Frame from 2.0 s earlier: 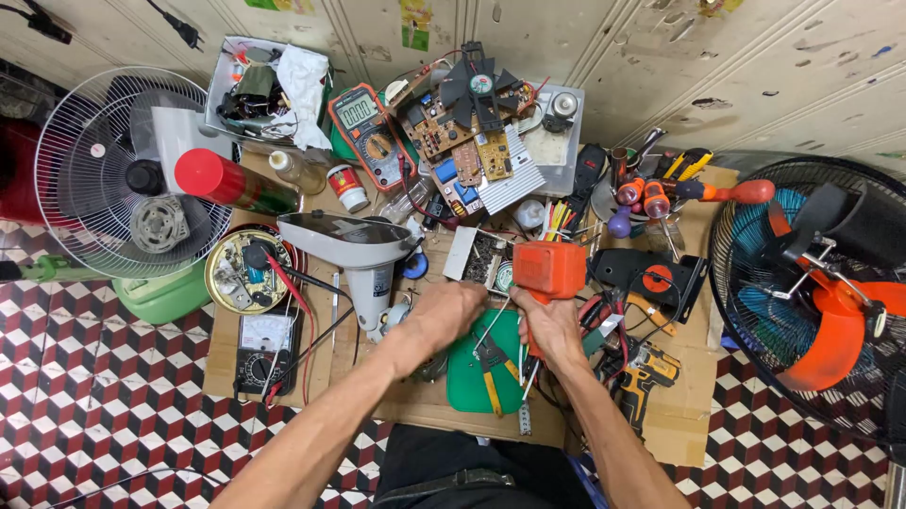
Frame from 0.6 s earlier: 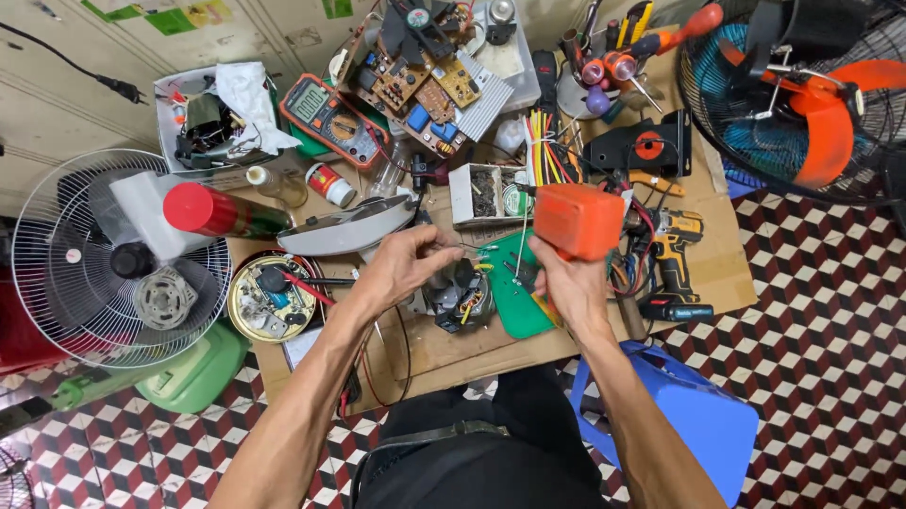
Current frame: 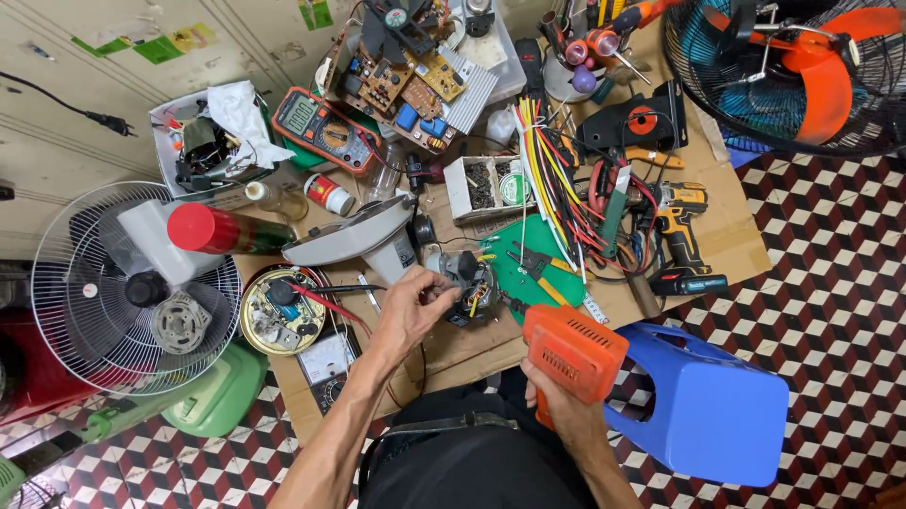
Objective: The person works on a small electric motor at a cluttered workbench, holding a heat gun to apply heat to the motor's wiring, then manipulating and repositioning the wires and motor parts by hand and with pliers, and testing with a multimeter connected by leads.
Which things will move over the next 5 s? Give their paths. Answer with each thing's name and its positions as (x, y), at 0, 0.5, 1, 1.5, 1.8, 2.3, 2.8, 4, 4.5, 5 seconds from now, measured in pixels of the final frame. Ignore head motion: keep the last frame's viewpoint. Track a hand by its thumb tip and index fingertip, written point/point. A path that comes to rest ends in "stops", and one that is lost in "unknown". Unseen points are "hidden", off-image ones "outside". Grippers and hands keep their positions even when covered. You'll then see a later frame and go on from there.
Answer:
orange soldering gun: (572, 353) (562, 354) (555, 351) stops
right hand: (527, 365)/(530, 380) (520, 363)/(524, 348) (516, 362)/(523, 336) (515, 358)/(517, 347) (513, 358)/(520, 333) (515, 357)/(520, 331) (516, 358)/(520, 331) (514, 358)/(518, 334) (512, 356)/(515, 341) (513, 356)/(513, 351)

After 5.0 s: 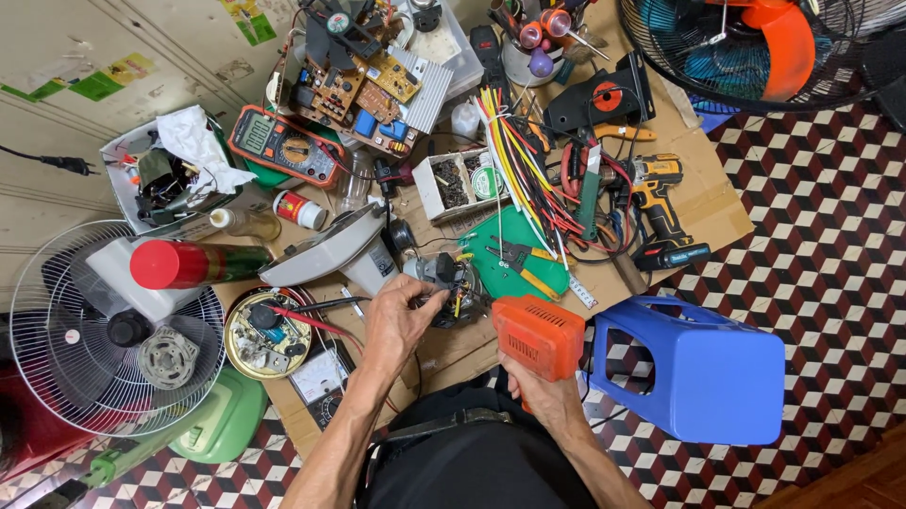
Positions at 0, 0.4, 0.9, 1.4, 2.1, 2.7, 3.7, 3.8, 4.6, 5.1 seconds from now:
orange soldering gun: (538, 338) (538, 338) (538, 339) (568, 285) (503, 185) (508, 179) (503, 180) (505, 180) (502, 181) (525, 205)
left hand: (444, 298)/(436, 290) (445, 298)/(436, 290) (448, 297)/(437, 291) (431, 290)/(429, 281) (392, 281)/(392, 269) (406, 284)/(406, 280) (411, 284)/(409, 279) (412, 284)/(408, 280) (412, 285)/(411, 282) (424, 304)/(419, 296)
right hand: (502, 353)/(502, 347) (501, 351)/(502, 334) (501, 353)/(503, 337) (523, 302)/(528, 311) (479, 221)/(485, 227) (481, 208)/(489, 214) (477, 210)/(486, 223) (477, 209)/(486, 222) (477, 209)/(484, 219) (491, 230)/(495, 234)

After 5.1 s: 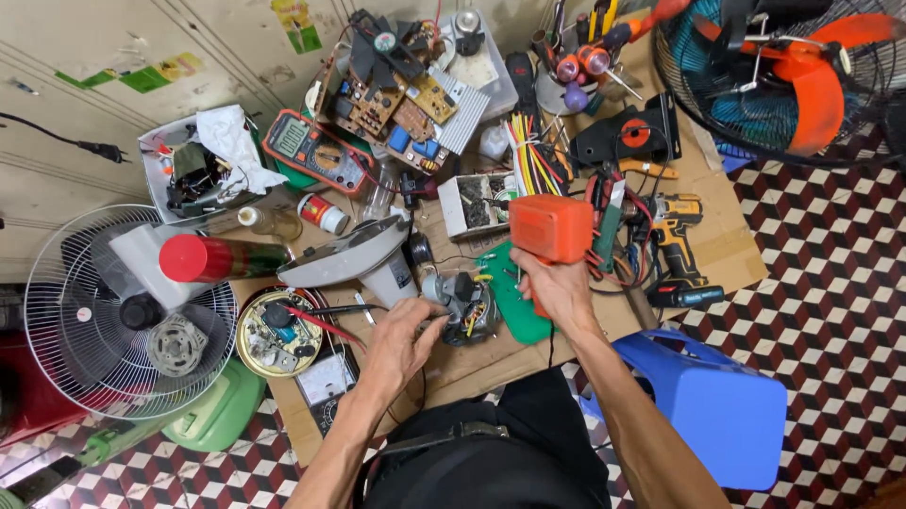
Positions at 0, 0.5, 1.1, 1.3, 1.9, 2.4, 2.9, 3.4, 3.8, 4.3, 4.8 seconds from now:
orange soldering gun: (551, 232) (565, 365) (551, 368) stops
right hand: (514, 253)/(518, 258) (525, 379)/(526, 382) (512, 380)/(513, 383) (512, 378)/(511, 383) (512, 379)/(512, 382) (512, 378)/(514, 353) (508, 379)/(515, 351) (509, 381)/(515, 349) (509, 380)/(515, 350) (510, 379)/(513, 355) (509, 379)/(510, 365)

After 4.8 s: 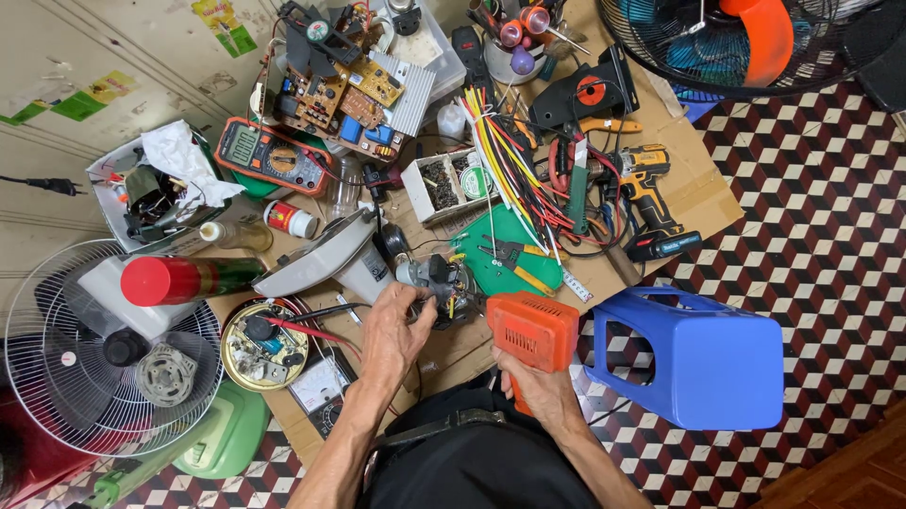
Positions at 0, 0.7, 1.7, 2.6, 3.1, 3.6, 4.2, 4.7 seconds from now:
orange soldering gun: (532, 332) (536, 333) (534, 334) (554, 337) (699, 302) (691, 192) (676, 203) (676, 203)
small grey fan motor: (439, 288) (438, 293) (438, 293) (438, 293) (438, 293) (438, 293) (438, 293) (402, 316)
left hand: (433, 302)/(425, 294) (424, 298)/(418, 291) (412, 294)/(405, 288) (412, 293)/(408, 287) (384, 293)/(365, 270) (379, 351)/(357, 346) (448, 334)/(428, 331) (431, 339)/(409, 330)
right hand: (495, 349)/(496, 336) (499, 351)/(500, 351) (497, 352)/(497, 352) (511, 352)/(511, 353) (696, 314)/(734, 306) (701, 215)/(725, 182) (651, 205)/(648, 194) (468, 327)/(459, 326)

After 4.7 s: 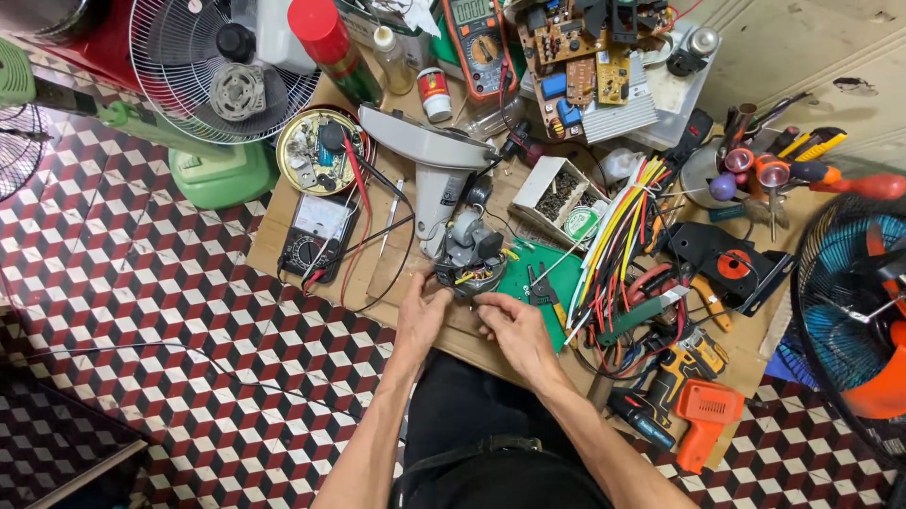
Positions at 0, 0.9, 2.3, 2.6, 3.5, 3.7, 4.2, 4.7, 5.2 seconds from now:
small grey fan motor: (470, 254) (478, 243) (458, 229) (441, 227) (486, 219) (495, 217) (496, 220) (485, 220) (475, 227)
black capacitor with yellow-sleeved wire: (444, 277) (462, 293) (500, 310) (515, 315) (507, 310) (507, 313) (511, 314) (513, 313) (505, 317)
left hand: (447, 289)/(439, 265) (471, 299)/(463, 298) (490, 325)/(498, 293) (468, 282)/(485, 287) (493, 279)/(496, 286) (494, 272)/(497, 282) (488, 276)/(493, 283) stops
right hand: (481, 312)/(474, 304) (487, 289)/(476, 291) (505, 299)/(507, 295) (523, 295)/(516, 294) (508, 294)/(510, 282) (513, 296)/(511, 287) (520, 291)/(513, 275) (518, 290)/(508, 270) (509, 292)/(502, 274)

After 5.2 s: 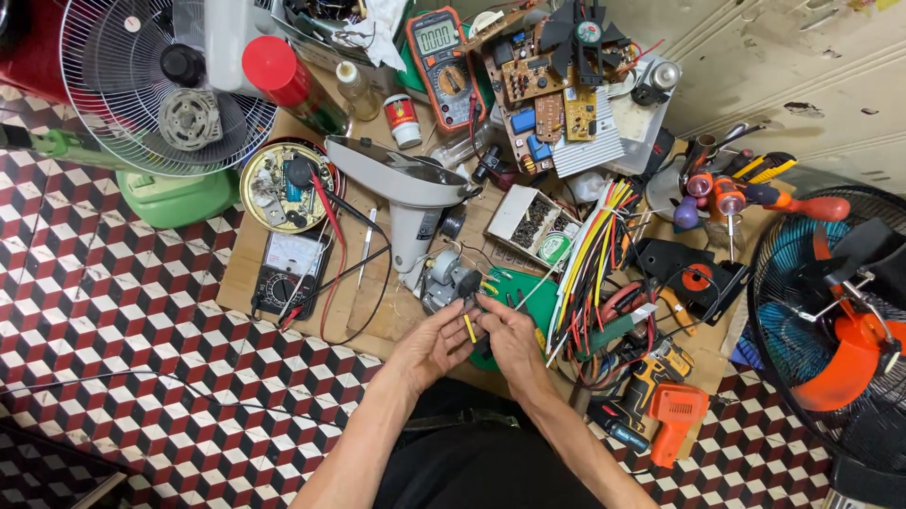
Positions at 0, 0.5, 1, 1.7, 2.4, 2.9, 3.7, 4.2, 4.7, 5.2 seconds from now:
left hand: (455, 304)/(467, 309) (460, 306)/(465, 310) (459, 313)/(465, 315) (468, 318)/(468, 316) (463, 312)/(466, 313) (469, 308)/(465, 311) (466, 316)/(465, 313) (467, 313)/(463, 310) (461, 305)/(463, 304) (462, 305)/(461, 303)
right hand: (484, 318)/(475, 297) (487, 321)/(480, 299) (477, 328)/(482, 301) (468, 330)/(480, 298) (479, 330)/(487, 300) stops

